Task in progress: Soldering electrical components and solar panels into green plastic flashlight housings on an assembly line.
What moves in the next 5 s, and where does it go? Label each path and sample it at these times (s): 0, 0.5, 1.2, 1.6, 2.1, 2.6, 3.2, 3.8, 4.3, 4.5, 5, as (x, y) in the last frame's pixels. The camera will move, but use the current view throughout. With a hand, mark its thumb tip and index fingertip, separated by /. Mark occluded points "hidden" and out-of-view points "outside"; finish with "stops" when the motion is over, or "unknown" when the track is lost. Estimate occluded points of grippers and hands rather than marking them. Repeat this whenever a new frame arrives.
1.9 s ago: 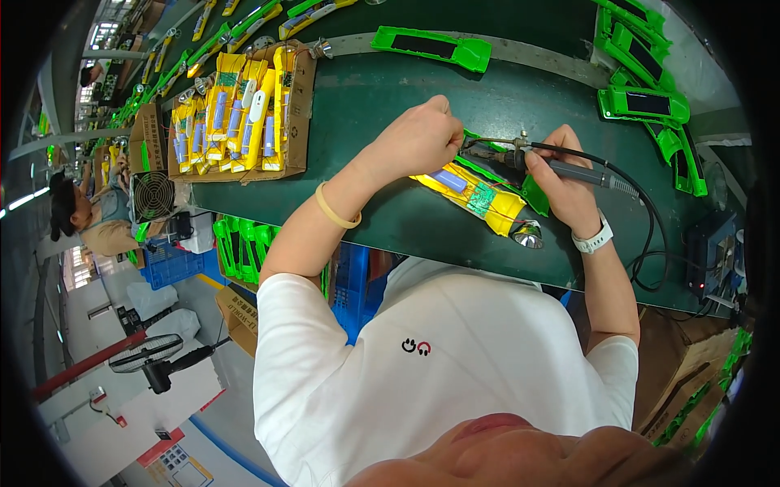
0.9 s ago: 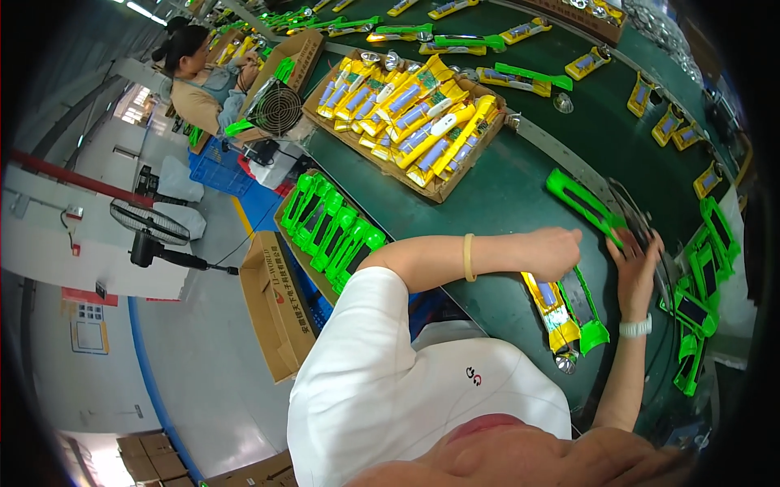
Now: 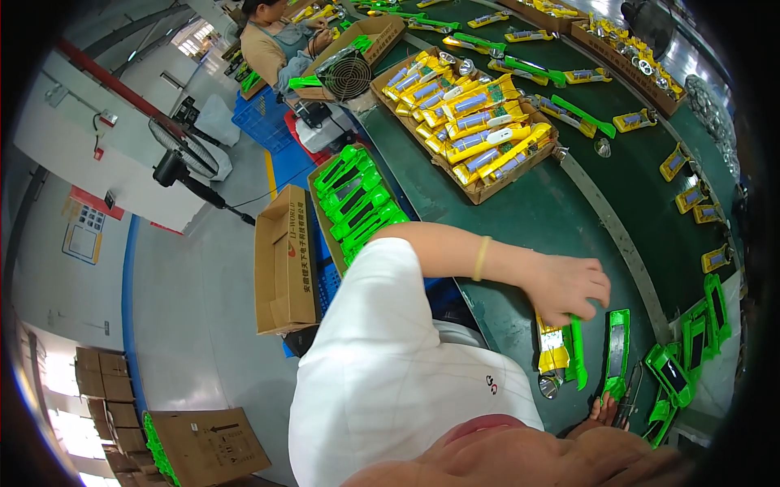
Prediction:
soldering iron with solder feeder: (626, 405) (619, 395) (612, 393) (621, 384) (617, 402) (602, 391) (583, 402) (590, 405) stops
yellow flashlight body with battery: (551, 341) (653, 237) (640, 203) stops
green solar flashlight housing: (576, 347) (654, 230) (629, 177) stops
green solar flashlight housing: (615, 356) (614, 338) (603, 335) (602, 328) (597, 303) (593, 296) stops
yellow flashlight body with battery: (673, 162) (673, 162) (669, 148) (572, 337) (579, 318) (588, 321) (584, 324) (580, 324) (581, 317) (581, 317) (574, 319)
left hand: (565, 324)/(575, 315) (623, 234)/(635, 214) (661, 162)/(655, 137) (551, 323)/(582, 316) (554, 300)/(584, 295) (564, 325)/(577, 326) (569, 324)/(576, 323) (573, 323)/(577, 321) (559, 325)/(563, 318) (567, 323)/(580, 326) (563, 322)/(574, 326)
right hand: (620, 430)/(626, 412) (618, 425)/(625, 402) (612, 420)/(613, 403) (624, 407)/(624, 387) (618, 425)/(621, 413) (608, 388)/(606, 387) (579, 390)/(590, 400) (590, 395)/(595, 401) (594, 398)/(598, 404) (591, 398)/(596, 403) (588, 396)/(593, 403)

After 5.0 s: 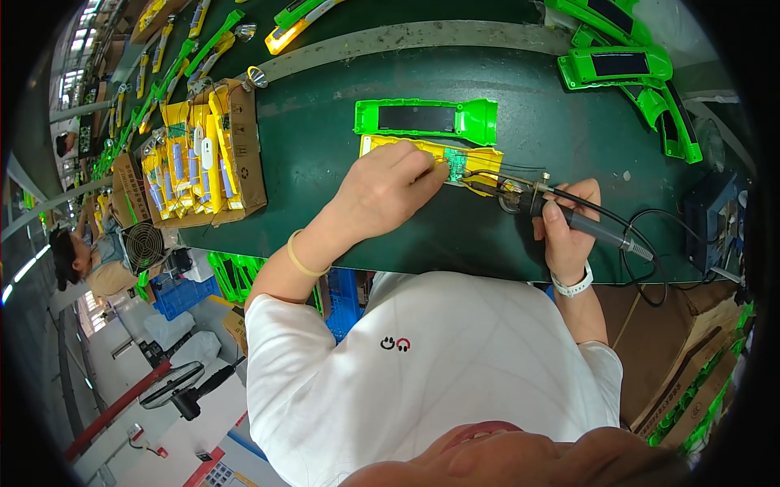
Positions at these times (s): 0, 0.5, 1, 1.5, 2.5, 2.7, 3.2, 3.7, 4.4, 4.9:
soldering iron with solder feeder: (561, 213) (556, 215) (602, 209) (611, 152) (582, 157) (570, 159) (556, 160) (568, 151) (560, 134) (548, 132)
yellow flashlight body with battery: (436, 162) (438, 161) (438, 163) (399, 164) stops
left hand: (430, 179)/(442, 171) (432, 177)/(439, 171) (443, 177)/(449, 168) (487, 157)/(487, 135) (439, 142)/(447, 129) (434, 140)/(440, 134) (435, 139)/(438, 135) (435, 138)/(438, 135) (438, 139)/(439, 135) (396, 147)/(396, 126)
right hand: (545, 206)/(563, 200) (532, 207)/(553, 200) (612, 205)/(613, 199) (624, 146)/(621, 147) (578, 146)/(585, 149) (554, 151)/(569, 149) (526, 155)/(546, 149) (553, 137)/(566, 133) (550, 124)/(554, 116) (537, 121)/(548, 119)

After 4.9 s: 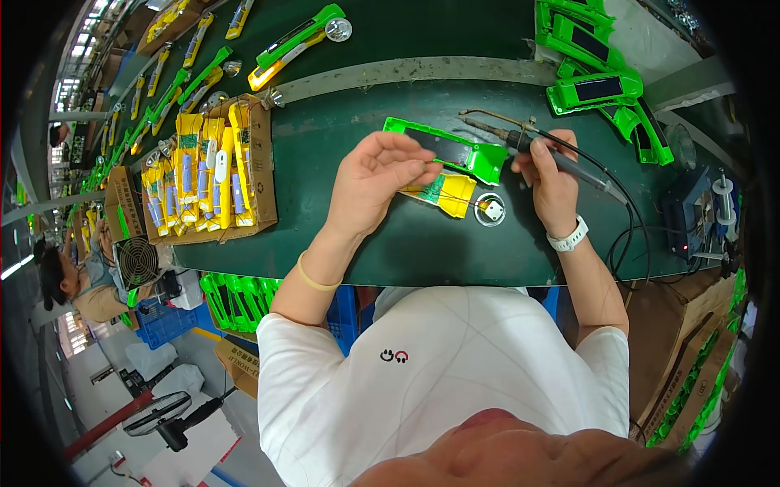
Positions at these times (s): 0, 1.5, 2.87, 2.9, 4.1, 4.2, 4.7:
soldering iron with solder feeder: (542, 151) (646, 83) (620, 156) (619, 160) (634, 192) (635, 193) (654, 188)
green solar flashlight housing: (445, 149) (442, 155) (437, 176) (440, 182) outside stops
yellow flashlight body with battery: (420, 185) (420, 185) (422, 201) (420, 202) (350, 21) stops
yellow flashlight body with battery: hidden outside outside outside outside outside (477, 174)
green solar flashlight housing: hidden hidden (553, 151) (554, 150) (557, 151) (556, 147) (571, 146)
left hand: (419, 164)/(418, 145) (392, 148)/(390, 144) (403, 177)/(407, 152) (403, 186)/(406, 159) outside outside (439, 180)/(451, 139)
right hand: (533, 142)/(541, 141) (660, 91)/(646, 73) (630, 182)/(629, 154) (623, 181)/(622, 154) (646, 217)/(642, 195) (646, 216)/(641, 192) (665, 212)/(655, 178)

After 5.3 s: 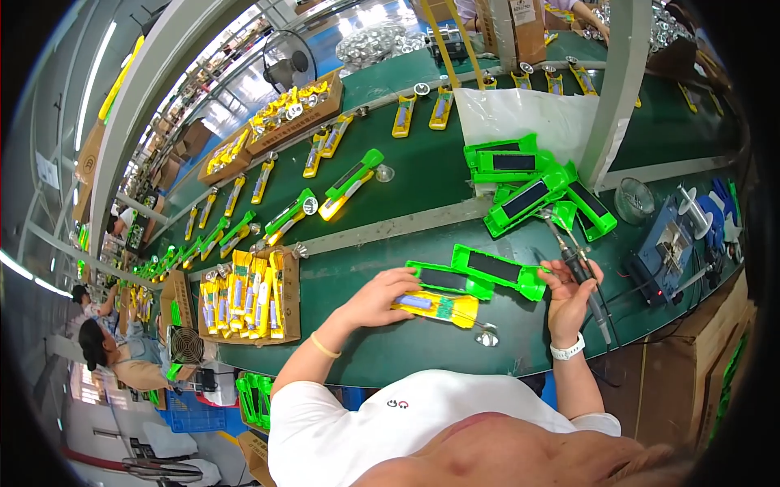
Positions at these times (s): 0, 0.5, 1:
soldering iron with solder feeder: (583, 278) (590, 270) (537, 264)
yellow flashlight body with battery: (435, 307) (398, 311) (424, 323)
green solar flashlight housing: (497, 270) (504, 282) (429, 293)
green solar flashlight housing: (447, 280) (411, 249) (411, 249)
left hand: (410, 315)/(419, 288) (379, 320)/(384, 296) (399, 334)/(402, 300)
right hand: (595, 282)/(583, 258) (599, 272)/(586, 256) (547, 273)/(542, 257)

